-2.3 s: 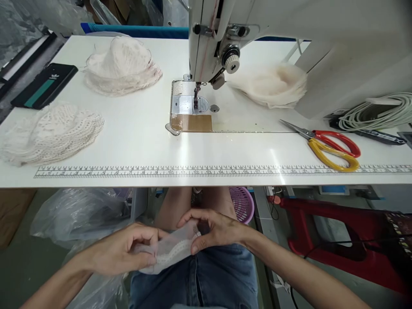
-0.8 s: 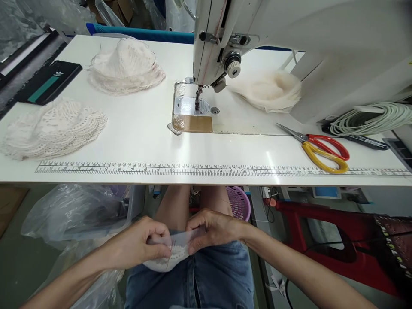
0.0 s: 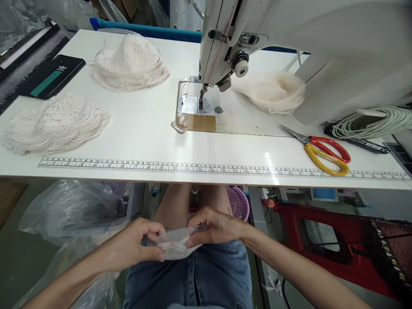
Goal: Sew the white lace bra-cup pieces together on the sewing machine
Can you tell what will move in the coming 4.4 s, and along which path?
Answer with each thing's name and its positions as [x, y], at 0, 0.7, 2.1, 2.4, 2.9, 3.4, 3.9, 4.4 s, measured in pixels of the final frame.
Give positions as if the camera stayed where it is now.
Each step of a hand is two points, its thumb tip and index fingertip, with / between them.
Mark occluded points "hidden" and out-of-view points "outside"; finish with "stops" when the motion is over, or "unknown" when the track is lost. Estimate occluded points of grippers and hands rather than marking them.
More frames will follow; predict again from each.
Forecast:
white lace bra-cup piece with sheer mesh lining: [175, 244] [181, 244] [182, 239] [182, 241] [185, 244] [182, 245] [183, 240] [184, 239]
left hand: [169, 255]/[165, 253] [176, 248]/[169, 253] [175, 238]/[171, 247] [179, 247]/[177, 238] [179, 244]/[175, 256] [181, 244]/[176, 254] [176, 239]/[172, 248] [179, 240]/[177, 252]
right hand: [188, 249]/[190, 246] [197, 251]/[196, 248] [197, 252]/[198, 247] [195, 251]/[197, 246] [196, 262]/[194, 249] [194, 258]/[195, 251] [194, 250]/[196, 246] [196, 254]/[196, 247]

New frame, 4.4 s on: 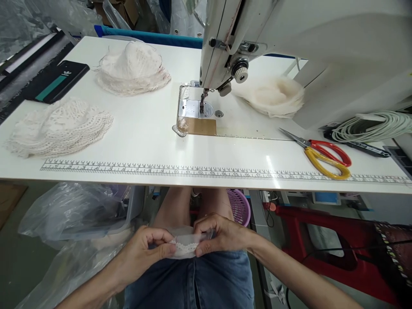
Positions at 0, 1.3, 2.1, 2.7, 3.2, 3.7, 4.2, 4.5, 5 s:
white lace bra-cup piece with sheer mesh lining: [185, 243] [178, 231] [186, 239] [186, 245] [186, 245] [187, 245] [183, 249] [188, 245] [183, 249]
left hand: [180, 245]/[177, 257] [166, 229]/[176, 214] [179, 245]/[182, 239] [173, 244]/[180, 248] [179, 253]/[184, 250] [175, 241]/[177, 255] [168, 257]/[179, 262] [179, 258]/[185, 254] [172, 256]/[174, 262]
right hand: [197, 259]/[197, 252] [182, 238]/[186, 237] [197, 233]/[198, 233] [192, 239]/[193, 237] [198, 234]/[201, 236] [200, 231]/[204, 232] [200, 229]/[204, 231] [194, 238]/[198, 239] [190, 260]/[193, 251]

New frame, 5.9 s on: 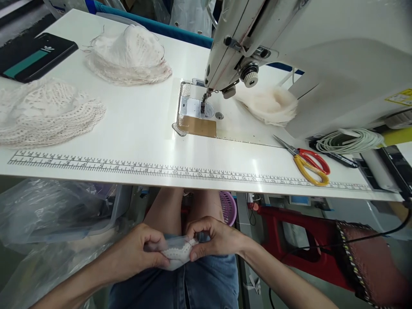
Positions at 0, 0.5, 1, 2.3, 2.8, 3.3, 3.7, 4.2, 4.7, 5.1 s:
white lace bra-cup piece with sheer mesh lining: [177, 251] [175, 250] [173, 251] [177, 253] [175, 253] [175, 251] [173, 251] [173, 252] [169, 255] [171, 257]
left hand: [169, 261]/[158, 264] [171, 256]/[163, 262] [172, 256]/[155, 263] [170, 254]/[172, 266] [171, 249]/[172, 263] [162, 259]/[163, 271] [161, 254]/[156, 270] [164, 267]/[167, 267] [161, 263]/[163, 267] [171, 265]/[166, 269]
right hand: [191, 266]/[187, 251] [184, 266]/[183, 250] [181, 264]/[184, 255] [193, 248]/[190, 242] [189, 249]/[188, 246] [190, 242]/[190, 241] [193, 235]/[194, 235] [183, 248]/[184, 247] [186, 259]/[186, 251] [181, 265]/[183, 255]

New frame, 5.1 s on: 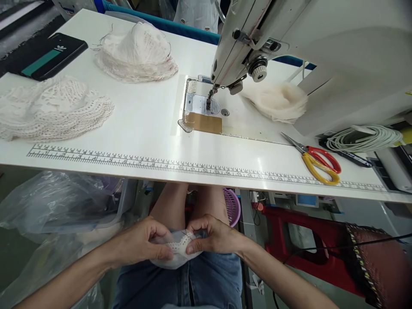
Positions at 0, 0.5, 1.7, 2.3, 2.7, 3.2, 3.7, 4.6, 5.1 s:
white lace bra-cup piece with sheer mesh lining: [176, 249] [176, 252] [179, 255] [177, 257] [177, 256] [178, 257] [178, 259] [176, 248] [176, 245]
left hand: [176, 257]/[172, 261] [175, 259]/[165, 262] [176, 259]/[169, 267] [180, 258]/[175, 265] [181, 258]/[174, 266] [181, 256]/[175, 271] [176, 255]/[168, 274] [173, 234]/[171, 257] [175, 240]/[174, 250]
right hand: [187, 257]/[189, 249] [186, 258]/[187, 252] [190, 271]/[191, 250] [187, 260]/[190, 252] [186, 256]/[190, 250] [181, 265]/[181, 252] [188, 256]/[187, 249] [189, 232]/[190, 231] [186, 229]/[190, 229]

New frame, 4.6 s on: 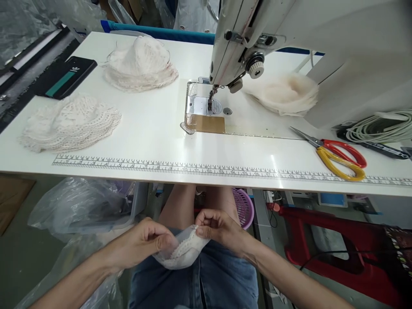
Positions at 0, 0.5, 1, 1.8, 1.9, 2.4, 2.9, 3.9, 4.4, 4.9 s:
white lace bra-cup piece with sheer mesh lining: [183, 248] [184, 245] [177, 240] [285, 228] [281, 228] [256, 247] [271, 254] [270, 219] [288, 223] [284, 223]
left hand: [179, 235]/[179, 257] [182, 241]/[182, 250] [181, 231]/[168, 238] [147, 80]/[145, 66] [191, 129]/[190, 108] [286, 236]/[250, 234] [298, 240]/[254, 238] [281, 213]/[261, 217] [299, 222]/[280, 223] [297, 220]/[281, 224]
right hand: [195, 233]/[197, 232] [192, 230]/[197, 230] [191, 229]/[190, 229] [282, 177]/[261, 182] [285, 190]/[262, 190] [284, 238]/[269, 217] [289, 246]/[286, 252] [324, 263]/[317, 275] [305, 232]/[296, 231] [300, 231]/[294, 236]

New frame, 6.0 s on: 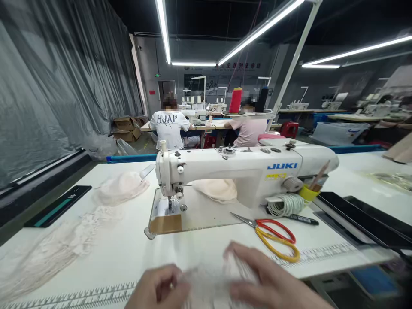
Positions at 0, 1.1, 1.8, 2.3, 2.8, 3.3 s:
white lace bra-cup piece with sheer mesh lining: [209, 288] [173, 217] [173, 211] stops
left hand: [190, 273]/[179, 292] [168, 216]/[170, 222] [165, 212]/[173, 212] [165, 211]/[171, 215] [164, 213]/[170, 217] [170, 220]/[173, 217]
right hand: [231, 293]/[225, 268] [173, 223]/[176, 219] [168, 237]/[174, 219] [169, 223]/[175, 224] [166, 230]/[176, 228] [165, 237]/[173, 227]

